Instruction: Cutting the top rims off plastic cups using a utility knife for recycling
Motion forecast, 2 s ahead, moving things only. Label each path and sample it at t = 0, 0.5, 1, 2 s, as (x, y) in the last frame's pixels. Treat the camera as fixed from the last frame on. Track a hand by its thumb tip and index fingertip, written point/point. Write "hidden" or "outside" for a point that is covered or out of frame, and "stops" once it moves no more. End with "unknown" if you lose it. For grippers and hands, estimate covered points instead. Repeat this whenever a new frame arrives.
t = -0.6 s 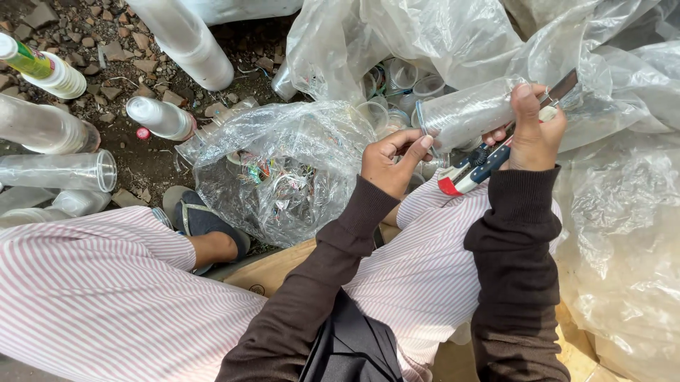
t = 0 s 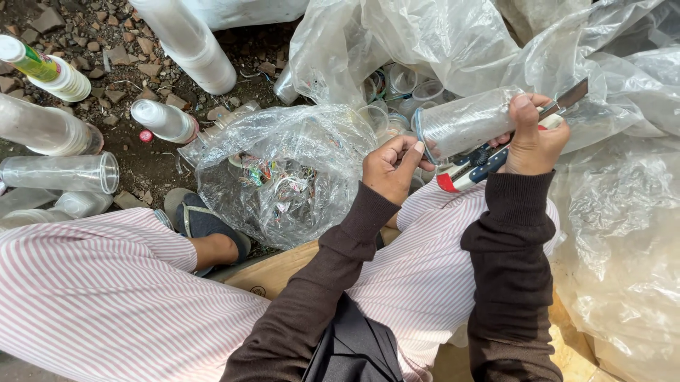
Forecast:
utility knife with red end: (499, 152) (495, 164) (462, 182) (400, 216)
clear plastic cup with blue rim: (446, 128) (358, 148) (288, 175) (294, 202)
clear plastic cup: (475, 119) (465, 103) (430, 119) (389, 102)
left hand: (420, 149)/(428, 149) (314, 150)/(323, 155) (251, 173)/(261, 173) (307, 221)/(254, 179)
right hand: (521, 100)/(520, 103) (493, 88)/(520, 82) (433, 109)/(454, 91) (389, 174)/(395, 168)

